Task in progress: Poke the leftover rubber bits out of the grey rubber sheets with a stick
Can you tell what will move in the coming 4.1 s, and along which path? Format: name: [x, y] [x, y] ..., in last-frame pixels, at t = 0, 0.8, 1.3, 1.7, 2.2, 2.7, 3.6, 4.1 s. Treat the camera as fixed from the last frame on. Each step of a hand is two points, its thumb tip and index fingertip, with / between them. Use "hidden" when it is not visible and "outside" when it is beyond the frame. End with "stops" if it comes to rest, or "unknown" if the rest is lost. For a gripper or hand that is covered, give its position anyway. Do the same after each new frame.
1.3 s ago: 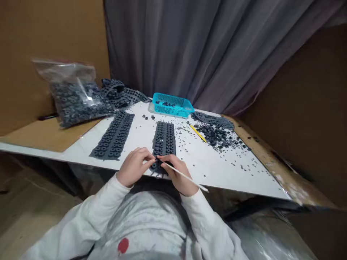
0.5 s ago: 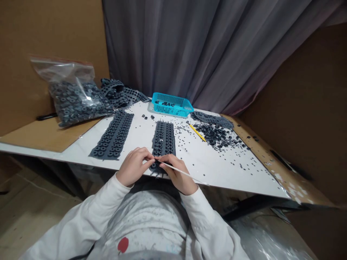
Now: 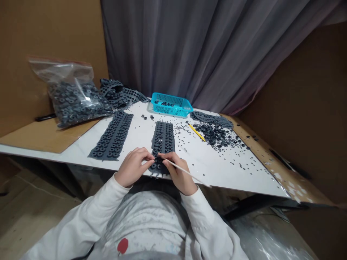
long white stick: [187, 173] [188, 169] [185, 170] [185, 170] [184, 172] [183, 176] [184, 175] [217, 173]
right hand: [164, 161]/[162, 159] [163, 162]/[163, 161] [162, 164]/[161, 164] [163, 164]/[162, 164] [162, 164]/[160, 165] [162, 164]/[159, 164] [161, 164]/[158, 165] [202, 151]/[200, 153]

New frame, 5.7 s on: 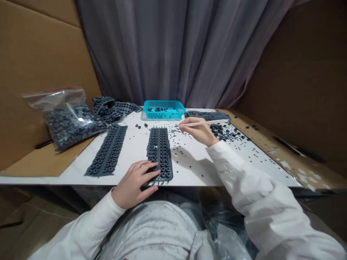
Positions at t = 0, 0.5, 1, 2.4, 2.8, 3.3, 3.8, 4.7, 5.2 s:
long white stick: [200, 123] [174, 136] [173, 157] [176, 149] [174, 154] [180, 142] [184, 133] [171, 144] [176, 143]
left hand: [155, 185]/[162, 172] [160, 184]/[168, 170] [156, 182]/[165, 173] [154, 183]/[163, 169] [155, 183]/[163, 170] [156, 183]/[164, 170] [146, 144]/[148, 140] [149, 156]/[148, 148] [152, 156]/[151, 156]
right hand: [179, 125]/[180, 127] [158, 140]/[158, 140] [155, 161]/[155, 160] [158, 151]/[159, 150] [155, 156]/[157, 156] [169, 133]/[168, 134] [169, 134]/[172, 138] [154, 149]/[157, 150] [158, 145]/[161, 146]

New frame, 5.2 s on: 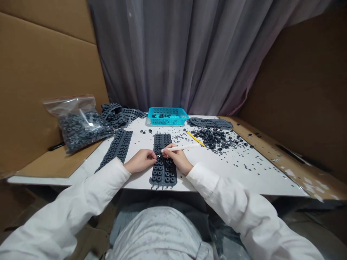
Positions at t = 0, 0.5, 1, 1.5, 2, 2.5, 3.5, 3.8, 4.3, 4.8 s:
long white stick: [181, 148] [183, 151] [185, 153] [186, 155] [185, 156] [182, 162] [175, 146] [172, 149] [170, 150] [179, 137]
left hand: [157, 161]/[156, 161] [160, 158]/[157, 152] [161, 156]/[157, 149] [162, 156]/[157, 150] [161, 156]/[155, 151] [162, 156]/[156, 151] [158, 161]/[159, 153] [158, 164]/[160, 154] stops
right hand: [163, 150]/[166, 151] [164, 152]/[166, 153] [167, 153]/[168, 155] [166, 154]/[167, 155] [166, 154]/[166, 155] [165, 156]/[163, 155] [161, 147]/[161, 146] [160, 147]/[159, 147] [159, 146]/[158, 147] [170, 134]/[169, 134]

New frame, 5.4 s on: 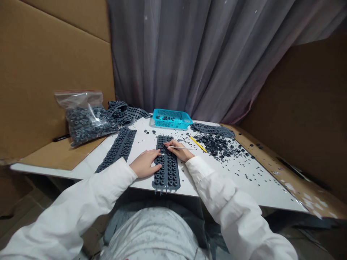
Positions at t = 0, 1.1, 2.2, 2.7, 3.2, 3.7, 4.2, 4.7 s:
long white stick: [183, 148] [180, 147] [182, 137] [181, 135] [182, 136] [183, 137] [182, 139] [184, 134]
grey moulded rubber sheet: [166, 162] [166, 162] [166, 162] [167, 159] [167, 158] [167, 158] [167, 156] [166, 154]
left hand: [161, 165]/[162, 156] [161, 165]/[163, 156] [161, 145]/[160, 146] [161, 143]/[161, 144] [161, 142]/[160, 144] [161, 142]/[160, 144] [161, 143]/[161, 145] [161, 143]/[163, 142]
right hand: [168, 148]/[168, 148] [174, 140]/[173, 139] [168, 138]/[166, 136] [168, 140]/[166, 138] [168, 141]/[167, 139] [169, 142]/[167, 139] [168, 140]/[166, 140] [172, 137]/[171, 137]

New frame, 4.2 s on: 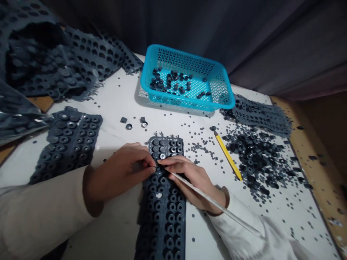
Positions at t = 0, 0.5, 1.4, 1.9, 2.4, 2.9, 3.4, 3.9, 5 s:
long white stick: [213, 202] [221, 178] [219, 185] [218, 189] [215, 203] [212, 199] [204, 217] [214, 190] [212, 185]
left hand: [154, 167]/[153, 170] [154, 171]/[159, 165] [157, 166]/[158, 170] [156, 166]/[157, 170] [155, 166]/[157, 169] [155, 168]/[155, 162] [155, 169]/[163, 143] [156, 170]/[163, 141] [157, 169]/[163, 139]
right hand: [171, 176]/[167, 176] [183, 169]/[180, 167] [176, 178]/[172, 176] [176, 179]/[172, 176] [175, 176]/[170, 175] [172, 178]/[168, 176] [168, 177]/[161, 175] [182, 158]/[178, 154] [182, 153]/[179, 148]

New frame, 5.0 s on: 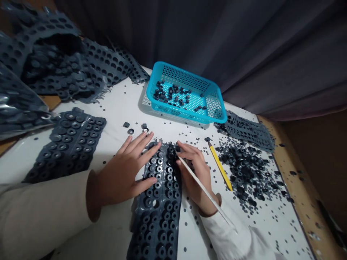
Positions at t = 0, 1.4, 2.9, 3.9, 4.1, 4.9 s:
long white stick: [206, 191] [202, 176] [190, 180] [201, 178] [199, 182] [205, 168]
right hand: [179, 160]/[177, 155] [169, 158]/[165, 156] [161, 157]/[158, 156] [164, 164]/[161, 161] [163, 164]/[159, 161] [173, 147]/[170, 145]

